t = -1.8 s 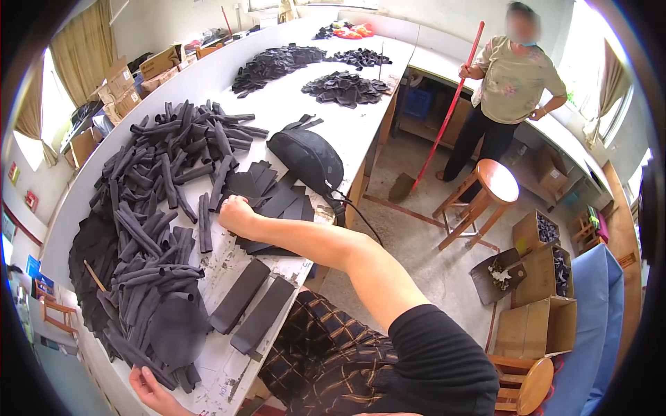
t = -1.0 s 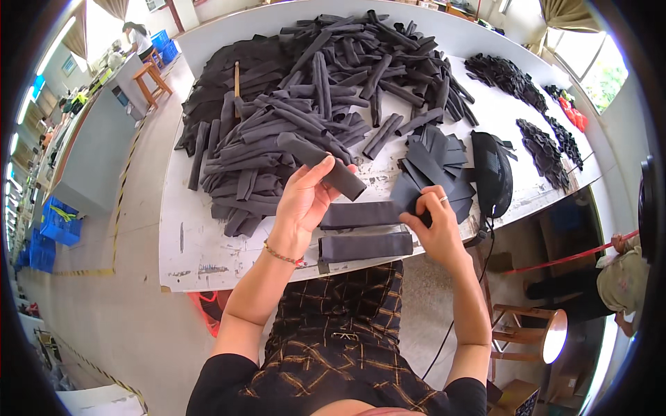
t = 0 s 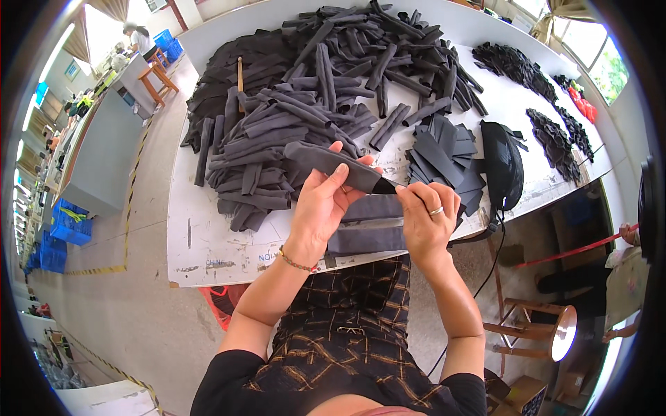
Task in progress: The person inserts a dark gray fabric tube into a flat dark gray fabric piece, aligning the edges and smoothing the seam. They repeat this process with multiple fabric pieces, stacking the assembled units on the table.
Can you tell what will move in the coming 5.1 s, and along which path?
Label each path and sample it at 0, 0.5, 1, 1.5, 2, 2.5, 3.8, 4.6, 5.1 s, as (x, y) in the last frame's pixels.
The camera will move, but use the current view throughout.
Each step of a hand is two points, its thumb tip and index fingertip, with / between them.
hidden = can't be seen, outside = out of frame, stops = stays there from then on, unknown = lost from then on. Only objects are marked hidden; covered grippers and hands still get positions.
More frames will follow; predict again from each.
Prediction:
dark gray fabric tube: (331, 165) (305, 171) (292, 171) (319, 177) (330, 182) (347, 195) (345, 207) (339, 208) (335, 198)
flat dark insert strip: (389, 188) (372, 205) (362, 200) hidden hidden hidden hidden hidden hidden
left hand: (342, 163)/(344, 142) (357, 170)/(373, 171) (342, 170)/(351, 171) (338, 164)/(353, 157) (330, 167)/(352, 159) (371, 198)/(387, 202) (341, 211)/(348, 198) (335, 215)/(341, 205) (325, 182)/(345, 171)
right hand: (403, 199)/(404, 188) (362, 208)/(373, 186) (366, 220)/(370, 206) (372, 212)/(374, 204) (385, 210)/(386, 206) (409, 200)/(412, 180) (352, 205)/(362, 206) (344, 209)/(349, 203) (375, 197)/(388, 170)

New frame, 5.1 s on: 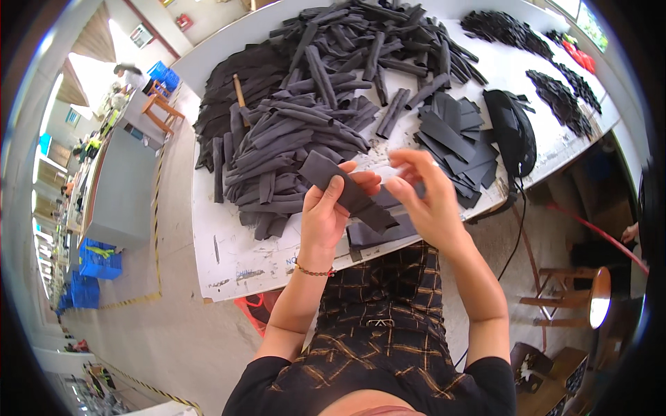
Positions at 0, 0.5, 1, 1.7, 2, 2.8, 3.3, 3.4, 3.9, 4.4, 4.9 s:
dark gray fabric tube: (349, 191) (339, 193) (339, 195) (335, 197) (330, 189) (343, 197) (322, 197) (327, 198) (339, 197) (335, 201) (383, 192)
left hand: (335, 178)/(353, 164) (320, 167)/(342, 159) (322, 171)/(344, 166) (305, 171)/(325, 165) (301, 167)/(321, 164) (314, 171)/(331, 176) (298, 172)/(317, 180) (296, 174)/(316, 179) (304, 171)/(319, 172) (299, 178)/(318, 170) (335, 178)/(330, 164)
right hand: (386, 184)/(394, 155) (380, 215)/(377, 211) (380, 211)/(378, 210) (380, 217)/(378, 222) (360, 210)/(367, 184) (375, 223)/(380, 213) (387, 226)/(391, 212) (376, 210)/(378, 208) (373, 219)/(379, 198) (388, 214)/(391, 208) (432, 172)/(432, 173)

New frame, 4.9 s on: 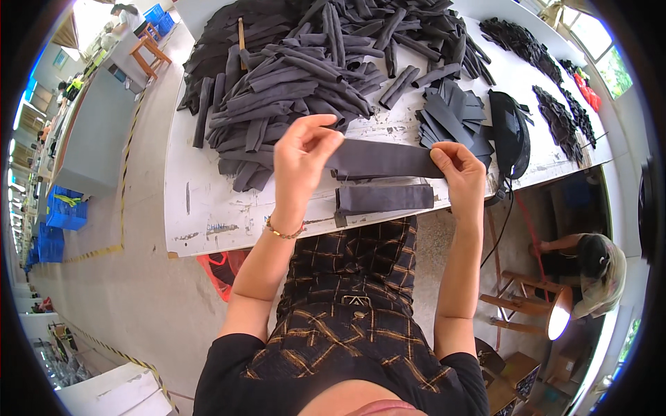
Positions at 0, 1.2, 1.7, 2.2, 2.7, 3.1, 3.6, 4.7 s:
dark gray fabric tube: (399, 87) (399, 87) (399, 87) (385, 86) (355, 64) (380, 83) (351, 90) (363, 113)
flat dark insert strip: hidden hidden (438, 115) (435, 117) (450, 159) (453, 165) (427, 152) (417, 159)
left hand: (338, 134)/(333, 120) (236, 121)/(235, 116) (387, 79)/(388, 75) (380, 89)/(369, 88) (352, 76)/(360, 70) (367, 90)/(375, 79) (370, 103)/(373, 97) (374, 112)/(378, 110)
right hand: (435, 150)/(434, 152) (466, 137)/(468, 137) (447, 135)/(447, 129) (445, 141)/(443, 115) (451, 176)/(466, 152) (444, 187)/(462, 154) (423, 167)/(435, 148) (419, 175)/(422, 152)

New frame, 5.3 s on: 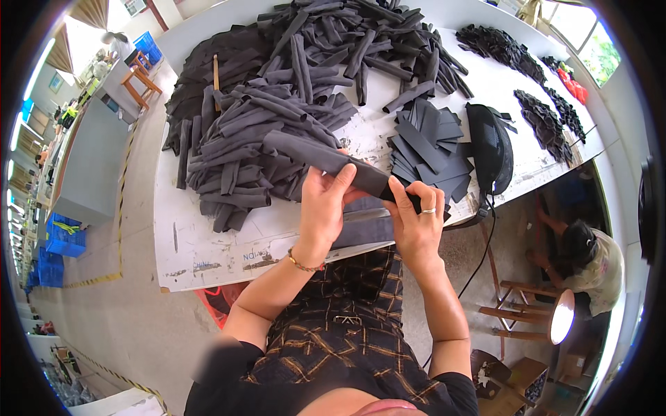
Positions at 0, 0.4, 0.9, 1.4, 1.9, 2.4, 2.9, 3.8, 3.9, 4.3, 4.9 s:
dark gray fabric tube: (328, 161) (308, 169) (306, 161) (317, 170) (318, 175) (301, 171) (330, 191) (350, 210) (357, 227) (343, 235) (343, 242)
flat dark insert strip: (402, 196) (378, 209) (370, 197) hidden hidden hidden hidden hidden hidden hidden hidden
left hand: (349, 166)/(344, 151) (371, 175)/(382, 174) (361, 169)/(371, 168) (347, 163)/(365, 159) (349, 171)/(367, 167) (315, 155)/(339, 145) (292, 172)/(303, 164) (309, 191)/(310, 186) (322, 213)/(319, 208) (312, 222)/(305, 217) (244, 199)/(246, 193)
right hand: (390, 204)/(395, 180) (367, 211)/(381, 190) (371, 210)/(379, 194) (383, 207)/(386, 201) (377, 205)/(380, 200) (396, 194)/(404, 195) (384, 197)/(392, 195) (408, 195)/(407, 197) (408, 207)/(410, 206) (399, 216)/(405, 213) (422, 150)/(427, 142)

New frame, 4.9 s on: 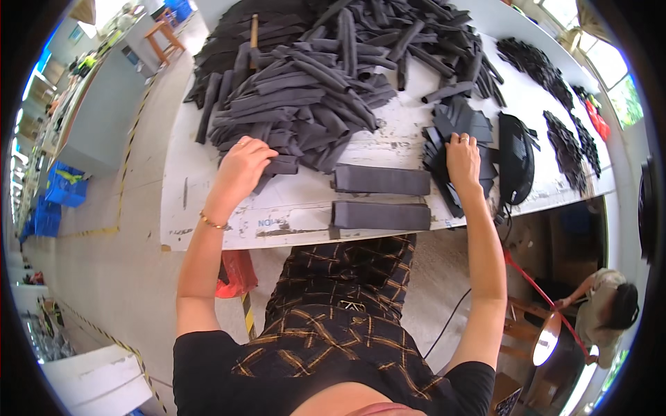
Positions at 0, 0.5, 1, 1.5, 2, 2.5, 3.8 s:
dark gray fabric tube: (271, 164) (276, 151) (381, 174) (364, 190) (318, 137) (338, 134) (347, 139)
flat dark insert strip: hidden (465, 121) (380, 206) (383, 211) (407, 157) (410, 169) (412, 174)
left hand: (268, 163)/(271, 158) (278, 145)/(268, 139) (370, 178)/(371, 139) (363, 192)/(373, 174) (321, 121)/(330, 131) (341, 131)/(347, 123) (365, 138)/(368, 121)
right hand: (451, 146)/(456, 139) (471, 137)/(472, 129) (392, 184)/(403, 163) (395, 181)/(401, 180) (397, 176)/(424, 147) (402, 191)/(418, 155) (426, 191)/(422, 171)

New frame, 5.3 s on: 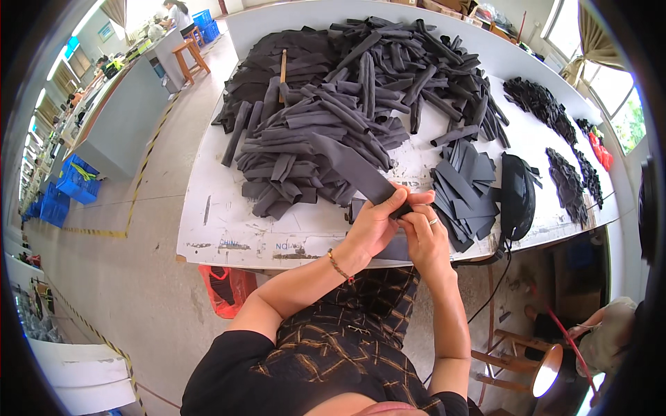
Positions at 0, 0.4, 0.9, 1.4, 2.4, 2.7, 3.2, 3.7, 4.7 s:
dark gray fabric tube: (359, 175) (370, 181) (368, 186) (370, 184) (381, 206) (381, 195) (394, 201) (387, 206) (389, 247)
left hand: (398, 185)/(407, 188) (379, 170)/(398, 171) (385, 181)/(402, 184) (386, 181)/(405, 182) (346, 174)/(357, 168) (363, 187)/(370, 193) (378, 191)/(381, 199) (365, 186)/(369, 196) (353, 248)/(349, 234)
right hand: (402, 223)/(408, 218) (411, 224)/(417, 221) (409, 224)/(414, 220) (406, 223)/(412, 217) (423, 222)/(431, 221) (405, 242)/(406, 235) (419, 230)/(413, 225) (416, 230)/(412, 227) (419, 249)/(426, 239)

